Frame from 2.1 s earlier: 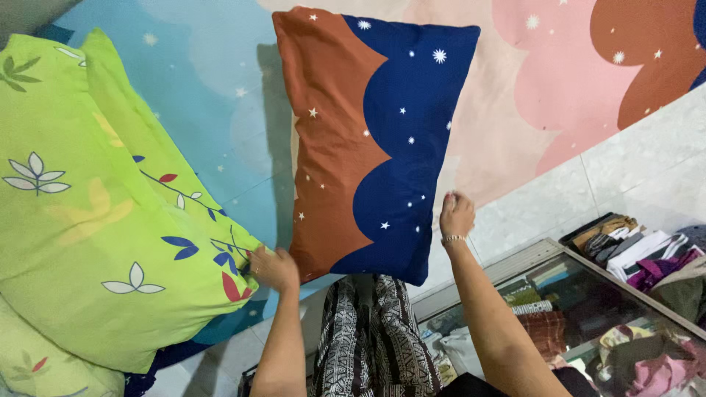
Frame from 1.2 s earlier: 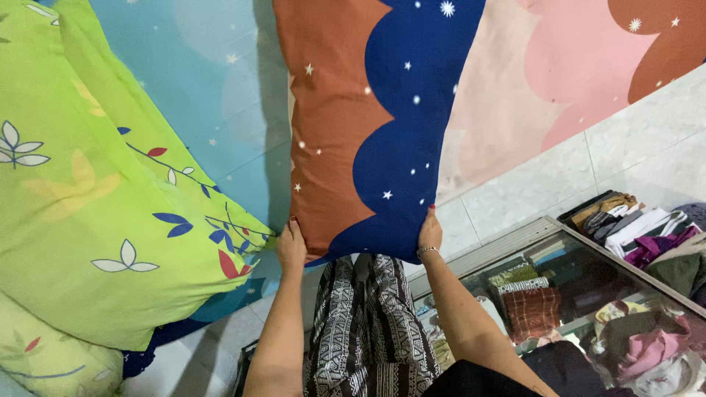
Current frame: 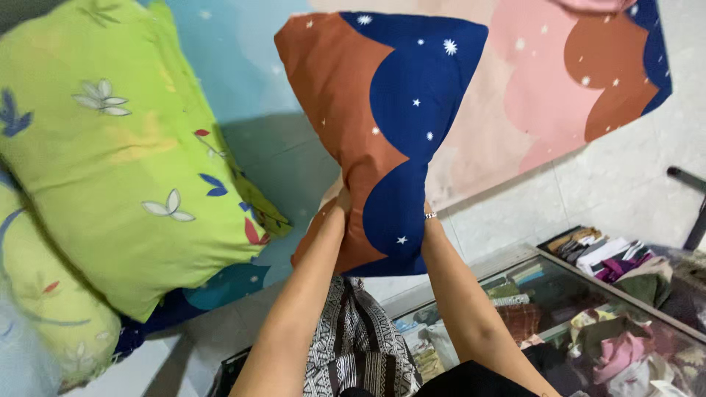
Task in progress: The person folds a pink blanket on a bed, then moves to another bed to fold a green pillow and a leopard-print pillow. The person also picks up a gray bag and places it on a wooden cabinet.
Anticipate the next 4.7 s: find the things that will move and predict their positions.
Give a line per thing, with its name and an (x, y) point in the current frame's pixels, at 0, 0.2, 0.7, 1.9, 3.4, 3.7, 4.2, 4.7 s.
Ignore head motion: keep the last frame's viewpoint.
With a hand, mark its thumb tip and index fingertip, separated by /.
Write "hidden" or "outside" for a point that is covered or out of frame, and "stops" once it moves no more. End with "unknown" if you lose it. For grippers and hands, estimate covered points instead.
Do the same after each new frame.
navy and rust star-patterned pillow: (381, 138) (369, 141) (232, 137) (104, 145) (117, 151) (107, 149) (94, 169) (94, 169)
right hand: (427, 164)/(404, 156) (427, 167)/(400, 157) (278, 167)/(257, 154) (188, 176)/(211, 179) (240, 217)/(251, 213) (248, 249)/(258, 250) (324, 267)/(331, 262) (467, 291)/(480, 275)

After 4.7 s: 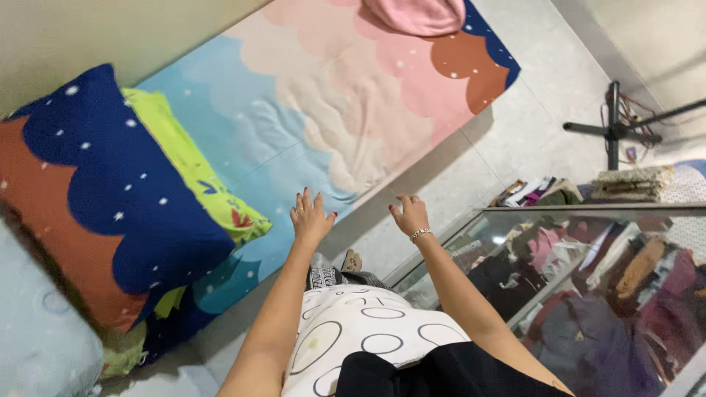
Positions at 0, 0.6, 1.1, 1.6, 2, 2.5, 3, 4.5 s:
pink fleece blanket: (417, 13) (417, 13) (417, 13) (417, 13) (417, 13) (417, 13) (417, 13) outside
left hand: (332, 213)/(316, 191) (380, 150)/(368, 133) (460, 101)/(449, 90) outside outside outside outside outside
right hand: (390, 207)/(397, 196) (445, 166)/(446, 163) (495, 133)/(494, 132) (541, 95)/(538, 97) (544, 60)/(538, 63) (545, 24)/(537, 28) (560, 13)/(553, 21) (474, 2)/(481, 11)

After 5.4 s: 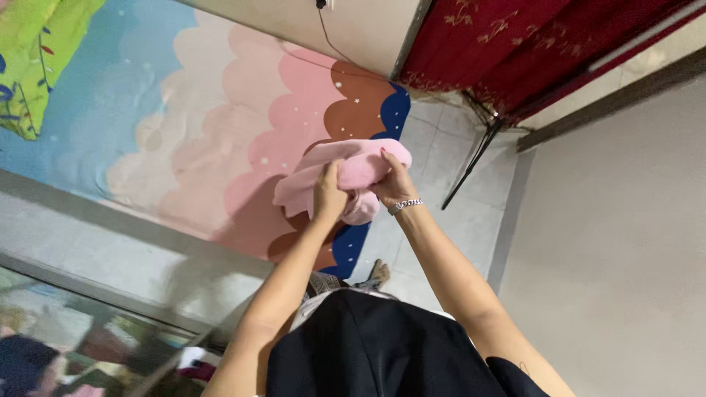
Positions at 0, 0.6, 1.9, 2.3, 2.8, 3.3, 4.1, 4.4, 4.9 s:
pink fleece blanket: (345, 176) (408, 161) (389, 145) (385, 156) (360, 187) (257, 25) (399, 161) (359, 137) (335, 133)
left hand: (348, 175)/(340, 152) (375, 117)/(384, 116) (391, 103)/(388, 97) (388, 125)/(381, 111) (279, 227)/(274, 228) (214, 145)/(201, 152) (347, 213)/(325, 216) (295, 209)/(290, 209) (258, 247)/(246, 233)
right hand: (386, 147)/(370, 148) (497, 111)/(504, 95) (417, 106)/(401, 96) (429, 166)/(413, 165) (392, 127)/(380, 124) outside (417, 87)/(409, 85) (396, 19)/(393, 1) outside

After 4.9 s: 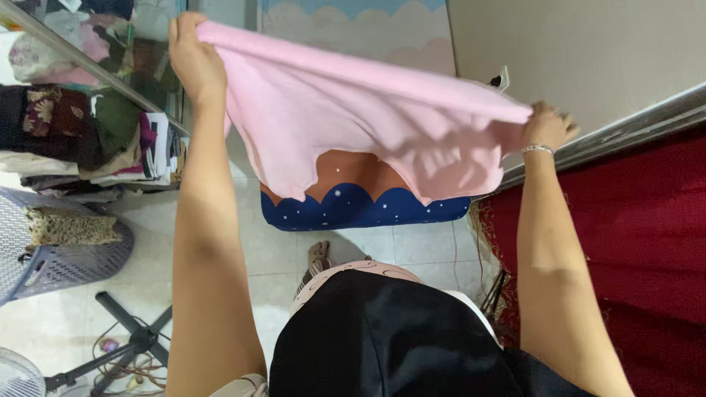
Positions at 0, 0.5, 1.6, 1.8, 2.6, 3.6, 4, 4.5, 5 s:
pink fleece blanket: (359, 110) (362, 102) (341, 125) (351, 125) (315, 164) (358, 148) (320, 155) (340, 160) (355, 164)
left hand: (202, 45)/(204, 23) (180, 18)/(178, 8) (350, 157)/(346, 154) (349, 170)/(341, 169) (335, 154)/(336, 140) (309, 131)/(306, 127) (398, 164)/(399, 153) (347, 180)/(349, 181) (314, 144)/(330, 146)
right hand: (537, 110)/(538, 103) (565, 77)/(573, 70) (442, 45)/(438, 37) (487, 30)/(480, 19) (363, 155)/(359, 154) (450, 128)/(453, 124) (378, 156)/(385, 148) (418, 179)/(416, 175) (435, 180)/(434, 177)

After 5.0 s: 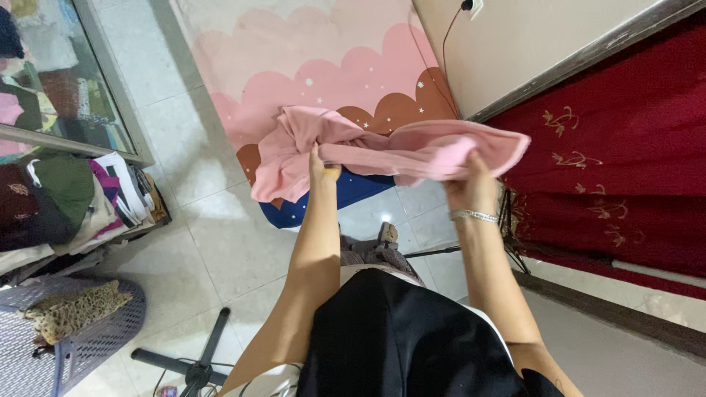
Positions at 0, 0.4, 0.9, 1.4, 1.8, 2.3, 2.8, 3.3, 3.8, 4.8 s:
pink fleece blanket: (370, 151) (441, 152) (401, 123) (383, 183) (373, 209) (375, 202) (372, 165) (330, 111) outside (329, 96)
left hand: (309, 139)/(325, 135) (259, 117)/(269, 111) (142, 84)/(146, 60) (213, 249)/(214, 238) (255, 260)/(254, 252) (212, 276)/(213, 258) (119, 235)/(117, 211) (103, 49)/(110, 46) (15, 0)/outside (237, 170)/(235, 168)
right hand: (475, 150)/(468, 145) (628, 160)/(613, 147) (698, 133)/(673, 114) (570, 179)/(548, 177) (515, 200)/(506, 201) (545, 188)/(532, 182) (595, 90)/(586, 82) outside outside (489, 85)/(486, 88)

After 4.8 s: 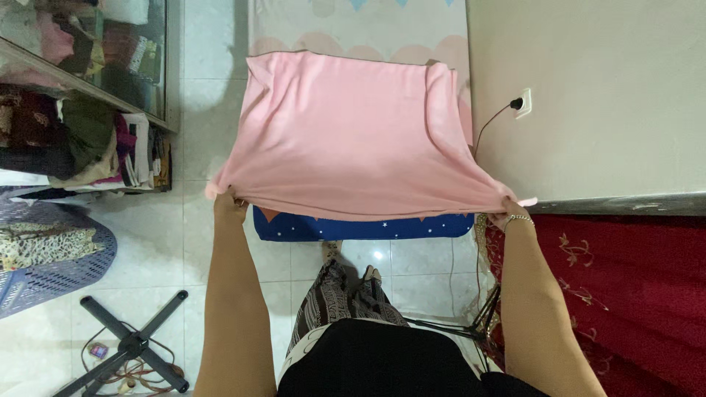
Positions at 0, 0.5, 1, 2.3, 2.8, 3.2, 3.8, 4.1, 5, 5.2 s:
pink fleece blanket: (353, 138) (364, 141) (361, 163) (356, 180) (356, 180) (356, 186) (351, 193) stops
left hand: (232, 182)/(232, 178) (225, 198)/(218, 191) (241, 239)/(236, 231) (270, 267)/(260, 272) (274, 229)/(270, 225) (255, 228)/(241, 222) (248, 230)/(243, 225) (233, 231)/(218, 232) (331, 223)/(312, 201) (330, 220)/(313, 200)
right hand: (504, 191)/(501, 192) (531, 203)/(524, 206) (521, 228)/(519, 234) (466, 257)/(462, 262) (429, 222)/(433, 216) (416, 218)/(426, 204) (408, 219)/(417, 204) (406, 226)/(415, 209) (405, 232)/(410, 216) (415, 229)/(415, 221)

